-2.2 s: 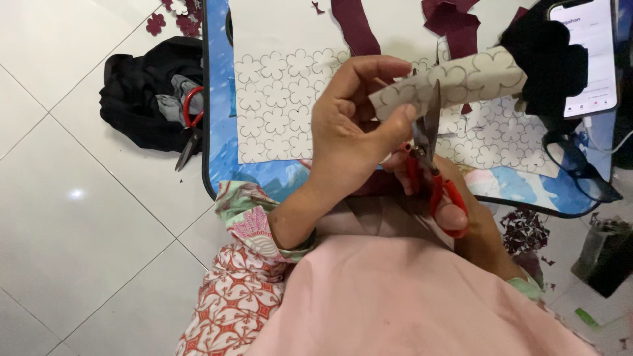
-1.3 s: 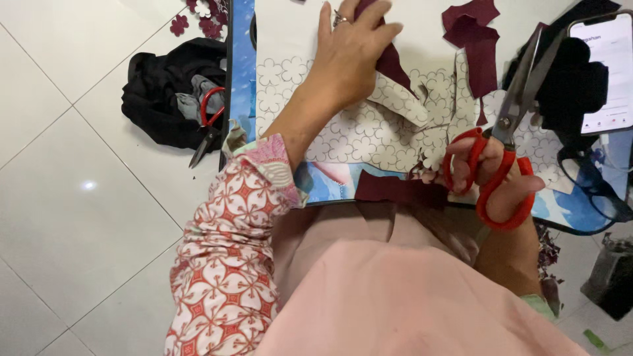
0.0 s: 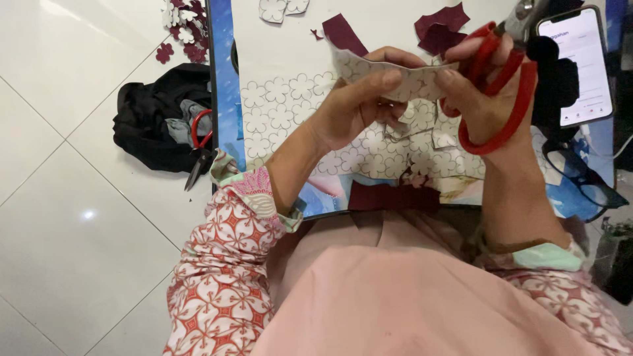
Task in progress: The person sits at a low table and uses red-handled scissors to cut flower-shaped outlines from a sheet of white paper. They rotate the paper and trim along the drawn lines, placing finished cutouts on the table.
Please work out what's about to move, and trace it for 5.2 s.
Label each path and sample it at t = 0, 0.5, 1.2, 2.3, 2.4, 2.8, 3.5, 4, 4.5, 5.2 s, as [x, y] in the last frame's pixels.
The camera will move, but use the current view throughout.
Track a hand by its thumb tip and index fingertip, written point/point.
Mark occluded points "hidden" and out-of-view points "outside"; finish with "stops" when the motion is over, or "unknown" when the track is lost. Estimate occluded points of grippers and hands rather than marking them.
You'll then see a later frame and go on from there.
red-handled scissors: [506, 49] outside [430, 55] [438, 39] [445, 38] [446, 42] [446, 42] [447, 38] [452, 34] [457, 29]
wide flower-outlined strip with maroon backing: [396, 77] [370, 8] outside outside outside outside outside outside outside outside
left hand: [394, 81]/[411, 71] [387, 13]/[387, 17] outside outside outside outside outside outside outside outside
right hand: [444, 73]/[457, 59] [421, 19]/[431, 2] [432, 67]/[417, 85] [482, 82]/[401, 56] [487, 85]/[407, 62] [494, 96]/[412, 69] [494, 90]/[419, 82] [501, 93]/[411, 64] [504, 88]/[415, 56] [512, 75]/[423, 59]

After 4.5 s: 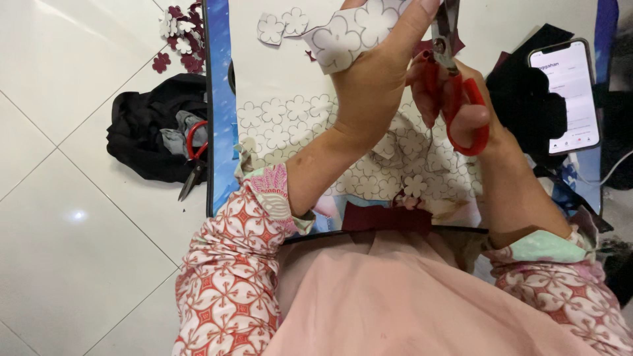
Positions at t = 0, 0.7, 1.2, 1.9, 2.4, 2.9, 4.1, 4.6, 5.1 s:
red-handled scissors: [447, 63] [452, 59] [458, 59] [462, 60] [460, 60] [455, 59] [464, 39] [432, 62] [409, 89]
wide flower-outlined strip with maroon backing: [364, 26] [361, 22] [357, 18] [349, 15] [340, 11] hidden [398, 39] [293, 13] [357, 22]
left hand: [431, 21]/outside [423, 18]/outside [425, 16]/outside [420, 18]/outside [413, 1]/[417, 11] outside/[378, 31] [401, 49]/[414, 63] [326, 0]/outside [363, 36]/[364, 18]
right hand: [496, 121]/[411, 80] [503, 110]/[418, 83] [517, 117]/[430, 85] [522, 114]/[440, 91] [519, 111]/[443, 94] [514, 101]/[438, 96] [424, 65]/[419, 61] [456, 93]/[412, 86] [442, 140]/[381, 103]

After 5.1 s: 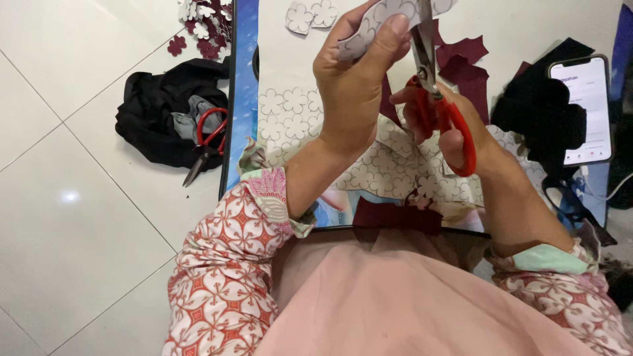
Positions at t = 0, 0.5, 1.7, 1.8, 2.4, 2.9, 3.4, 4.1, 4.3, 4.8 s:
wide flower-outlined strip with maroon backing: [388, 18] [405, 25] [408, 27] [411, 28] [412, 28] [412, 29] [410, 27] [382, 31] [375, 29] [365, 25]
left hand: [393, 31]/[395, 14] [403, 41]/[403, 24] [406, 45]/[403, 31] [406, 45]/[403, 31] [407, 48]/[403, 35] [409, 48]/[404, 37] [407, 46]/[404, 32] [400, 36]/[399, 23] [394, 31]/[393, 27] [382, 27]/[380, 22]
right hand: [462, 140]/[398, 102] [481, 147]/[396, 99] [486, 140]/[396, 113] [493, 142]/[398, 113] [484, 133]/[402, 119] [495, 142]/[400, 118] [453, 115]/[417, 117] [499, 127]/[425, 117] [495, 115]/[425, 117] [483, 92]/[429, 119]

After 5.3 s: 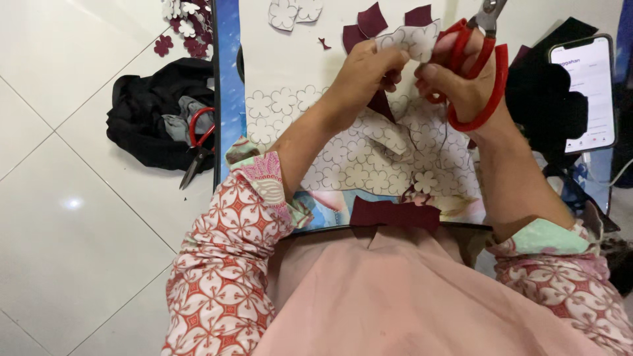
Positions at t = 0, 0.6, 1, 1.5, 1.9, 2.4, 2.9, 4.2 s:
red-handled scissors: [481, 38] [481, 37] [495, 33] [454, 67] [433, 72] [431, 76] [431, 76] [437, 79]
wide flower-outlined strip with maroon backing: [408, 42] [385, 7] [416, 34] outside [396, 7] [398, 13] [393, 20] [398, 24]
left hand: [401, 52]/[405, 67] [386, 27]/[405, 52] [406, 47]/[410, 44] [365, 3]/outside [390, 19]/outside [396, 24]/[377, 6] [395, 27]/[375, 2] [404, 33]/outside
right hand: [427, 68]/[435, 54] [451, 64]/[436, 60] [446, 63]/[452, 51] [465, 104]/[437, 92] [463, 117]/[412, 94] [469, 121]/[402, 96] [473, 122]/[400, 93] [466, 96]/[405, 103]

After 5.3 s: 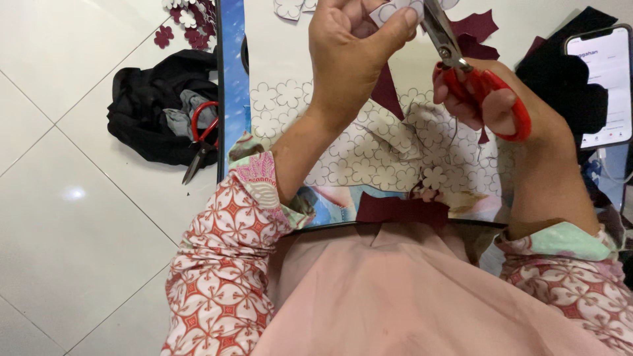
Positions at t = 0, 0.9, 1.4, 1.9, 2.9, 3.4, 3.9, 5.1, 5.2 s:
red-handled scissors: [455, 65] [454, 60] [450, 64] [447, 66] [445, 72] [447, 77] [444, 77] [487, 12] [489, 1]
wide flower-outlined strip with maroon backing: [400, 12] [389, 10] [389, 18] [396, 31] [399, 46] [400, 56] [398, 57] [292, 10] [279, 5]
left hand: [405, 16]/outside [397, 15]/[391, 7] [397, 16]/[392, 3] [401, 27]/[398, 19] [411, 50]/[414, 34] [411, 60]/[418, 43] [408, 61]/[413, 48] outside [509, 158]/[498, 134]
right hand: [514, 104]/[441, 101] [524, 77]/[436, 106] [509, 84]/[437, 103] [512, 72]/[427, 105] [538, 75]/[439, 125] [547, 69]/[424, 131] [539, 65]/[427, 133] [569, 7]/[462, 60] [562, 5]/[457, 57]

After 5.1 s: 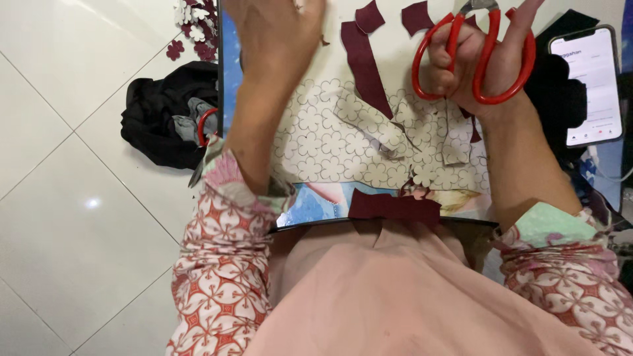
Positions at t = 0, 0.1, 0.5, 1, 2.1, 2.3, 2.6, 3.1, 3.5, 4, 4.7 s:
red-handled scissors: [479, 20] [480, 9] [473, 39] [471, 34] [496, 41] [496, 55] [484, 45] [490, 27] [513, 21] [515, 22] [458, 52]
long flower-outlined strip with maroon backing: [364, 69] [364, 69] [364, 69] [364, 69] [425, 34] [417, 38] [412, 27] [425, 13] [438, 6] [430, 14] outside
left hand: outside/[329, 3] [488, 153]/[478, 130] [539, 345]/[571, 353] [372, 78]/[400, 56] [390, 53]/[395, 42] [389, 47]/outside [346, 5]/outside [356, 0]/outside [421, 57]/outside [439, 84]/outside outside/[376, 1]
right hand: [557, 13]/[457, 66] [550, 12]/[453, 63] [541, 12]/[453, 58] [531, 8]/[443, 53] [454, 50]/[447, 40] [460, 52]/[453, 47] [456, 32]/[452, 39] [467, 16]/[465, 18] [477, 17]/[471, 11] [468, 27]/[458, 27] [453, 79]/[440, 86]

